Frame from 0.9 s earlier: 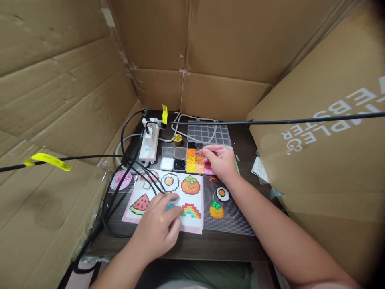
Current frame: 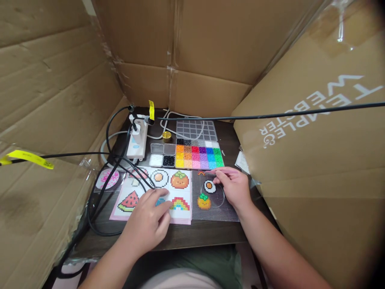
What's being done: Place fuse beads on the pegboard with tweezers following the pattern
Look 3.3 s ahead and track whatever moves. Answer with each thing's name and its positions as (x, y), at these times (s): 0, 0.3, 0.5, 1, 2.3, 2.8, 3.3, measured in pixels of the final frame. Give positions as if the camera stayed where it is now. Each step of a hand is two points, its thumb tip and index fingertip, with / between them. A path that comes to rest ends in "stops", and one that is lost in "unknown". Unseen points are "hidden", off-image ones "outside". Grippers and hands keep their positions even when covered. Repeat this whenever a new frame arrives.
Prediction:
pink tweezers: (218, 172) (217, 172) (217, 173) (217, 172) (217, 172) (218, 172) (224, 166)
right hand: (215, 169)/(212, 171) (214, 170)/(211, 172) (214, 170)/(212, 172) (214, 170)/(211, 172) (214, 170)/(211, 172) (214, 170)/(211, 172) (220, 165)/(218, 165)

